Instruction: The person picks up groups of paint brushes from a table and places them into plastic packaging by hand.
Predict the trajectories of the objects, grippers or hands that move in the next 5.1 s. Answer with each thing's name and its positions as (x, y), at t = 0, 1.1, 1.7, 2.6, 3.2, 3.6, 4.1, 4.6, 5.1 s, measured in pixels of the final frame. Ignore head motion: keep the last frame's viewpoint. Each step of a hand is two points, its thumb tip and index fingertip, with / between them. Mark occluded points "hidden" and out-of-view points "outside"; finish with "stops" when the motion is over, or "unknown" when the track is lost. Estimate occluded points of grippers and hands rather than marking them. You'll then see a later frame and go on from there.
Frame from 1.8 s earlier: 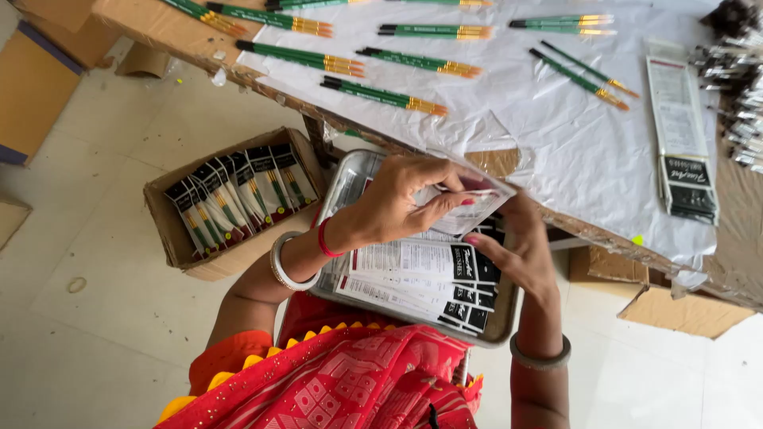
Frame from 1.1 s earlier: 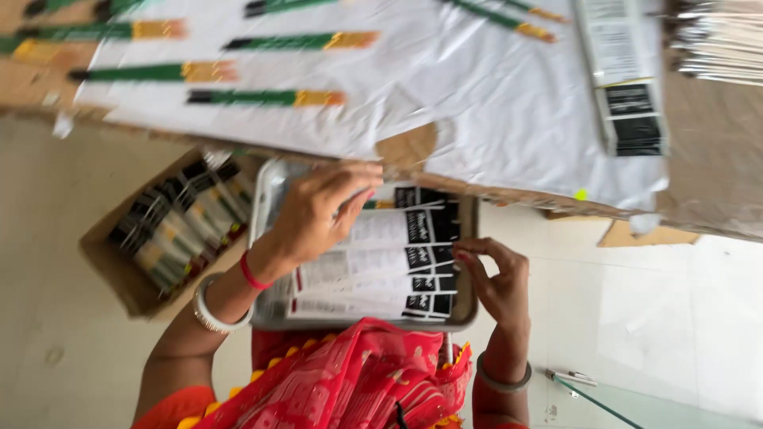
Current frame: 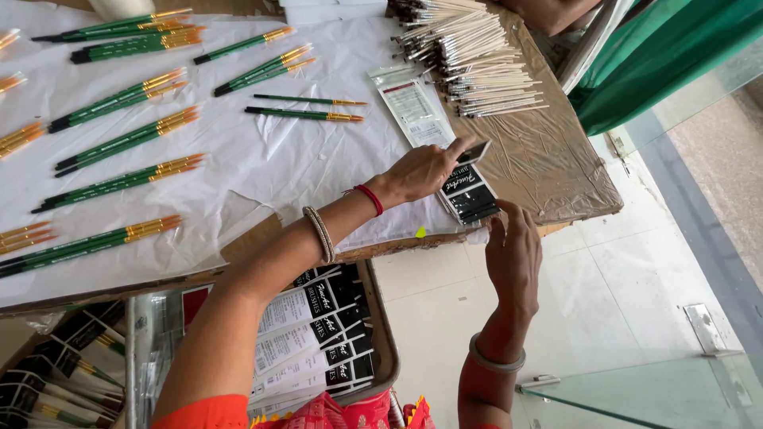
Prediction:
pair of thin green brushes: (305, 108) (305, 108) (305, 108) (305, 108) (336, 111) (342, 114) (445, 265) (303, 357) hidden
printed plastic brush packet: (424, 125) (433, 119) (504, 95) (278, 413) outside (254, 423) (280, 392) (261, 416) (233, 399)
left hand: (451, 165)/(467, 152) (475, 166)/(471, 169) (502, 80)/(489, 28) (312, 387)/(299, 347) (285, 413)/(288, 387) (273, 400)/(275, 373) (297, 339)/(300, 313) (285, 369)/(273, 358) (256, 366)/(248, 363)
right hand: (500, 217)/(501, 200) (459, 195)/(459, 179) (453, 209)/(451, 202) (336, 334)/(321, 323) (338, 119)/(333, 106) (353, 123)/(353, 117) (385, 276)/(384, 270) (289, 312)/(300, 272) (296, 386)/(274, 358)

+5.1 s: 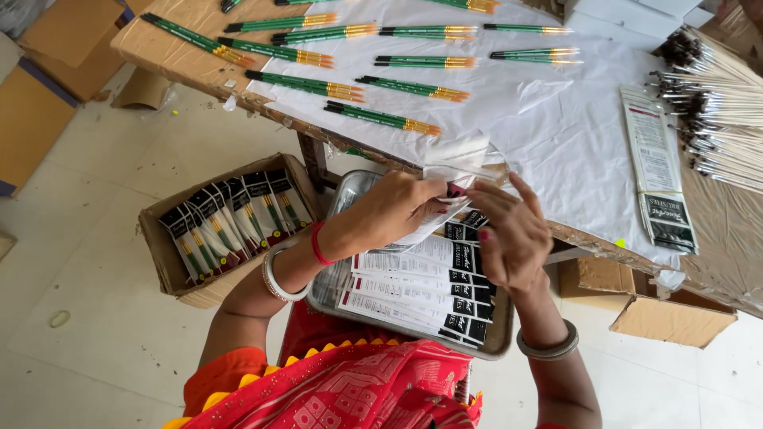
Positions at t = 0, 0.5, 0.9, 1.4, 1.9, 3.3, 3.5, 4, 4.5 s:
small bunch of green brushes: (534, 55) hidden hidden hidden hidden (601, 123) (619, 140) (497, 200) hidden
printed plastic brush packet: (441, 203) (441, 184) (424, 210) (412, 238) hidden hidden hidden hidden hidden
printed plastic brush packet: hidden hidden hidden (368, 183) (430, 254) (416, 270) (430, 250) (441, 219) (440, 217)
left hand: (442, 206)/(439, 200) (437, 196)/(427, 194) (390, 227)/(393, 207) (384, 228)/(399, 203) (420, 259)/(425, 233) (401, 251)/(405, 237) (425, 236)/(444, 212) (442, 227)/(432, 217) (435, 243)/(418, 233)
right hand: (480, 225)/(473, 197) (428, 246)/(445, 228) (448, 231)/(447, 228) (423, 257)/(426, 239) (458, 219)/(441, 220) (588, 134)/(585, 132) (569, 165)/(569, 159) (540, 162)/(568, 114) (436, 256)/(456, 234)

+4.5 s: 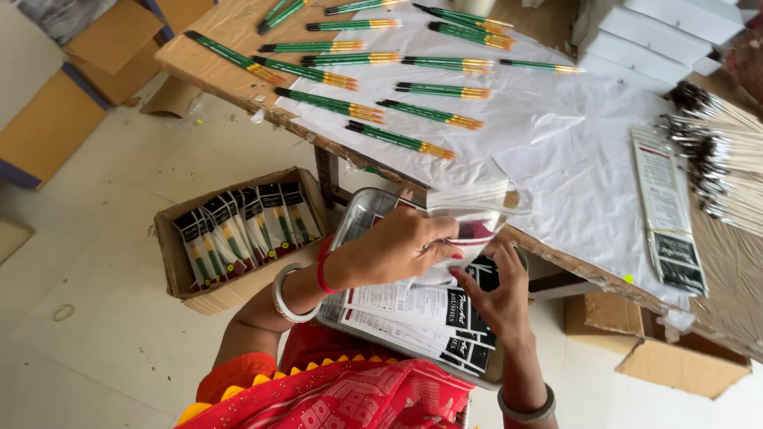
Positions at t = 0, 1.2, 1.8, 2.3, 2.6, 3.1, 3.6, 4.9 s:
bunch of green brushes: (401, 139) (401, 139) (408, 144) (618, 197) (517, 198) (449, 222) hidden hidden
printed plastic brush packet: (459, 236) (419, 329) (419, 329) (419, 329) (419, 329) (419, 329) (419, 329) hidden
printed plastic brush packet: hidden (398, 268) (401, 265) (444, 228) (451, 228) (440, 222) (429, 221) (422, 321)
left hand: (459, 257)/(444, 246) (392, 283)/(397, 258) (392, 287)/(397, 281) (422, 264)/(442, 236) (442, 253)/(454, 235) (431, 240)/(439, 227) (426, 229)/(416, 226) (421, 265)/(443, 247)
right hand: (453, 272)/(475, 253) (416, 238)/(411, 254) (411, 154)/(411, 149) (541, 209)/(534, 203) (484, 220)/(488, 201) (478, 254)/(493, 225) (436, 274)/(464, 242) (446, 262)/(442, 236)

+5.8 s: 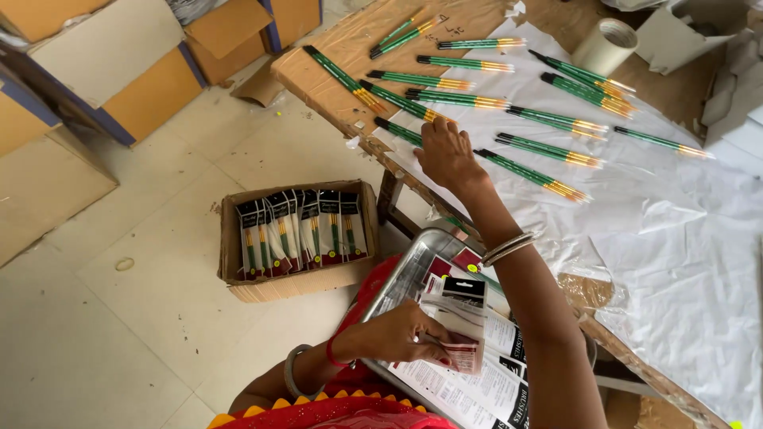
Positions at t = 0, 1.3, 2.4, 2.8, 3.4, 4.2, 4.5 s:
bunch of thick green brushes: (420, 141) (636, 374) hidden hidden hidden hidden hidden
bunch of green brushes: (531, 174) (531, 174) (531, 174) (531, 174) (531, 174) (617, 234) outside
printed plastic brush packet: (455, 324) (526, 345) (530, 344) (498, 364) (457, 396) stops
printed plastic brush packet: hidden hidden hidden (466, 292) (479, 330) (484, 326) (514, 307)
left hand: (443, 363)/(455, 350) (520, 345)/(535, 336) (529, 356)/(520, 345) (456, 299)/(507, 283) (467, 368)/(471, 357) (468, 363)/(477, 359) (488, 323)/(497, 319)
right hand: (418, 153)/(427, 133) (627, 332)/(721, 310) (500, 359)/(523, 330) (507, 385)/(498, 370) (513, 308)/(482, 312) (591, 241)/(582, 237) (652, 357)/(629, 355)

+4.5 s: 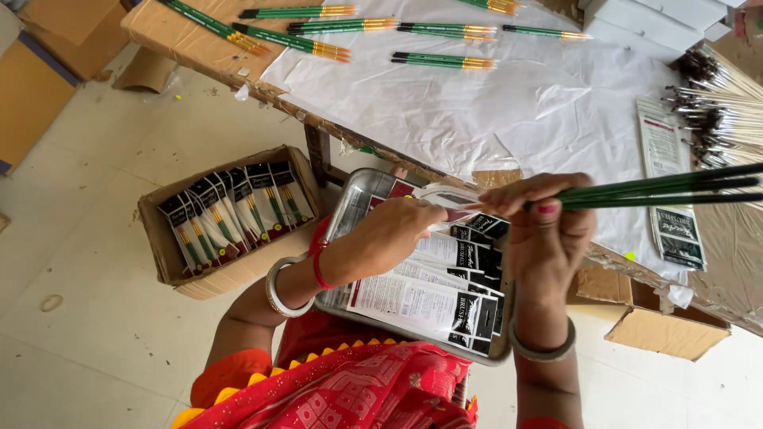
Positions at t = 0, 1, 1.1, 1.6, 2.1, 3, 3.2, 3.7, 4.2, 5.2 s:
bunch of green brushes: (632, 193) (442, 217) hidden hidden hidden hidden hidden hidden hidden hidden
printed plastic brush packet: (447, 206) (438, 200) (435, 198) (434, 204) (448, 206) (399, 306) (401, 291) (417, 301) stops
printed plastic brush packet: hidden hidden hidden hidden hidden hidden hidden (639, 161) (647, 135) (661, 213)
left hand: (427, 227)/(433, 220) (427, 232)/(440, 209) (425, 229)/(419, 223) (418, 225)/(433, 206) (436, 224)/(428, 216) (437, 351)/(442, 364) (489, 341)/(512, 345) (635, 233)/(629, 215) (634, 183)/(631, 180) (587, 232)/(629, 227)
right hand: (549, 196)/(531, 200) (455, 249)/(469, 202) (468, 274)/(515, 236) (449, 260)/(473, 227) (487, 261)/(534, 225) (386, 318)/(384, 306) (438, 307)/(446, 285) (528, 296)/(534, 288) (658, 235)/(657, 219) (685, 240)/(628, 197)

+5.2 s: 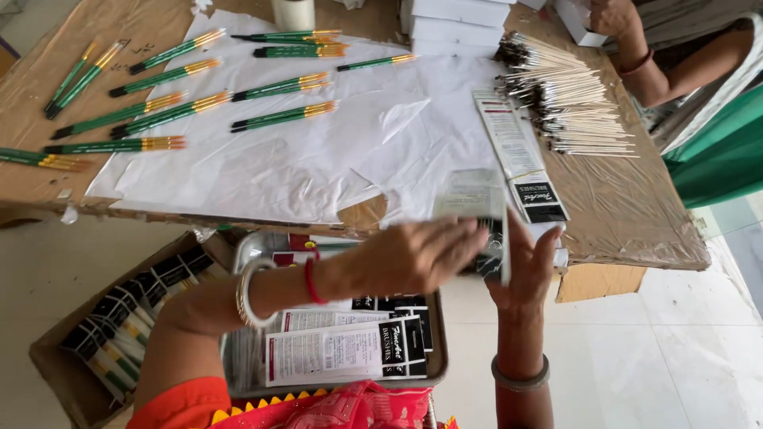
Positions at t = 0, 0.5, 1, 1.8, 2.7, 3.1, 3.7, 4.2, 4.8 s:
bunch of green brushes: (283, 117) (283, 117) (283, 117) (305, 111) (350, 172) (296, 238) hidden hidden hidden
printed plastic brush packet: (475, 220) (324, 301) (299, 309) (295, 211) (313, 245) (305, 258) (312, 252) (341, 302) (331, 338)
printed plastic brush packet: hidden hidden hidden hidden hidden hidden hidden (211, 270) (300, 281)
left hand: (453, 243)/(480, 230) (332, 282)/(325, 229) (311, 273)/(304, 242) (290, 200)/(289, 191) (314, 260)/(317, 237) (304, 252)/(298, 245) (299, 259)/(292, 252) (228, 276)/(229, 254) (295, 296)/(297, 271)
right hand: (534, 226)/(484, 197) (350, 306)/(352, 264) (328, 276)/(324, 252) (311, 124)/(302, 108) (330, 200)/(324, 189) (309, 220)/(295, 210) (326, 276)/(336, 230) (351, 310)/(342, 290) (322, 239)/(318, 256)

